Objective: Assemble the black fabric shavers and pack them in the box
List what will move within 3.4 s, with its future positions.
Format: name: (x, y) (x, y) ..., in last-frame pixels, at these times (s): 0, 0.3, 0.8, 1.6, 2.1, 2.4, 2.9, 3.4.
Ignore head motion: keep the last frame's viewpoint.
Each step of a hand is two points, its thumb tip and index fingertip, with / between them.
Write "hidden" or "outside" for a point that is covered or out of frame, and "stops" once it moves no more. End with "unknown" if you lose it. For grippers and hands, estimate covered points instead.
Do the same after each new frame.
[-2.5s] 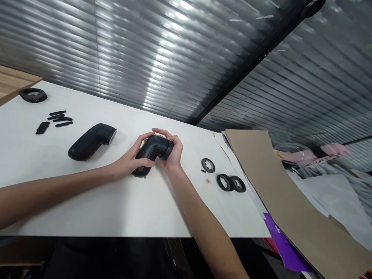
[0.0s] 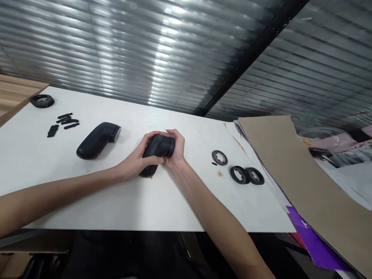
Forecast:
black fabric shaver: (155, 151) (154, 152) (152, 152) (143, 131) (141, 127) (143, 130) (144, 131) (147, 129)
left hand: (164, 159)/(162, 134) (163, 158)/(160, 134) (162, 156)/(157, 134) (148, 137)/(143, 112) (147, 137)/(144, 133) (148, 143)/(147, 132) (150, 145)/(151, 131) (154, 146)/(149, 123)
right hand: (167, 129)/(162, 135) (167, 131)/(160, 135) (167, 133)/(159, 137) (160, 119)/(153, 128) (152, 127)/(155, 110) (154, 128)/(156, 112) (159, 126)/(156, 117) (166, 123)/(155, 117)

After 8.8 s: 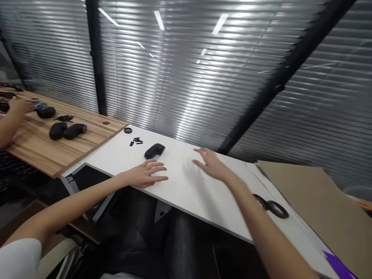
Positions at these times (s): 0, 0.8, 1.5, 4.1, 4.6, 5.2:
black ring cap: (260, 202) hidden hidden (259, 211) (207, 154) (193, 143)
left hand: (154, 180)/(167, 181) (118, 171)/(121, 157) (115, 184)/(124, 162) (187, 149)/(192, 154) (185, 148)/(195, 156) (185, 149)/(190, 156)
right hand: (196, 160)/(196, 150) (162, 157)/(164, 145) (166, 168)/(172, 154) (248, 204)/(250, 202) (215, 152)/(208, 153) (195, 143)/(190, 144)

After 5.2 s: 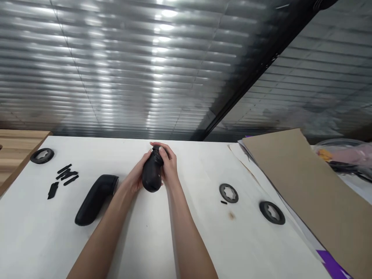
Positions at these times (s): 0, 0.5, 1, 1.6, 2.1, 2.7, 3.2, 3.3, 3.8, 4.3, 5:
black fabric shaver: (152, 170) (145, 168) (142, 170) (150, 170) (151, 169) (152, 170) (156, 170) (156, 170) (154, 171) (151, 170) (149, 169)
black ring cap: (157, 150) (157, 156) (157, 163) (165, 164) (167, 164) (166, 164) (172, 163) (171, 163) (169, 164) (165, 165) (163, 166)
left hand: (150, 152)/(159, 155) (140, 144)/(155, 152) (138, 142)/(153, 154) (156, 152)/(160, 158) (157, 152)/(161, 152) (161, 155)/(164, 152) (164, 156)/(165, 153) (164, 156)/(165, 153) (160, 156)/(166, 156) (158, 155)/(167, 151) (156, 154)/(164, 152)
right hand: (160, 146)/(155, 144) (157, 148)/(153, 149) (153, 151)/(145, 149) (163, 156)/(156, 154) (166, 157)/(158, 148) (162, 149)/(161, 143) (166, 147)/(157, 149) (165, 145)/(157, 149) (166, 154)/(157, 156) (165, 156)/(156, 158) (163, 158)/(154, 157)

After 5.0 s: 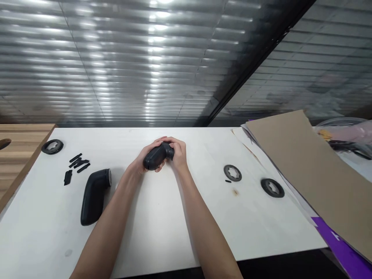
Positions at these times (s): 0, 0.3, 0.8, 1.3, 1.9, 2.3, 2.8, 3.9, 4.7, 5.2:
black fabric shaver: (157, 156) (160, 156) (166, 158) (164, 157) (157, 144) (157, 145) (155, 145) (153, 145) (155, 145) (157, 146)
black ring cap: (171, 152) (176, 153) (181, 151) (180, 151) (169, 134) (171, 136) (170, 136) (167, 136) (168, 137) (172, 138)
left hand: (164, 141)/(170, 139) (166, 141)/(165, 134) (170, 143)/(164, 136) (169, 144)/(167, 137) (159, 133)/(161, 137) (161, 135)/(160, 138) (157, 134)/(160, 140) (149, 131)/(161, 140) (152, 129)/(160, 142) (155, 129)/(161, 145)
right hand: (170, 144)/(161, 144) (173, 143)/(163, 143) (181, 130)/(169, 143) (180, 137)/(167, 142) (177, 131)/(168, 133) (170, 133)/(166, 136) (168, 135)/(166, 133) (165, 137)/(163, 127) (169, 133)/(163, 131) (174, 131)/(165, 136)

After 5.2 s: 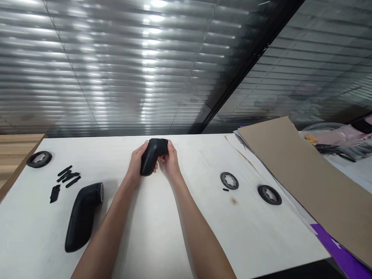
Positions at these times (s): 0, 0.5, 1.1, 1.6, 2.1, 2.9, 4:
black ring cap: (166, 146) (164, 145) (160, 144) (162, 145) (162, 146) (152, 142) (157, 142)
left hand: (149, 138)/(155, 153) (150, 138)/(154, 149) (142, 140)/(157, 145) (150, 139)/(153, 150) (157, 144)/(154, 150) (145, 141)/(155, 158) unknown
right hand: (168, 140)/(159, 144) (163, 142)/(158, 141) (159, 143)/(158, 135) (163, 141)/(157, 138) (164, 139)/(157, 142) (157, 141)/(154, 139) (162, 141)/(158, 138)

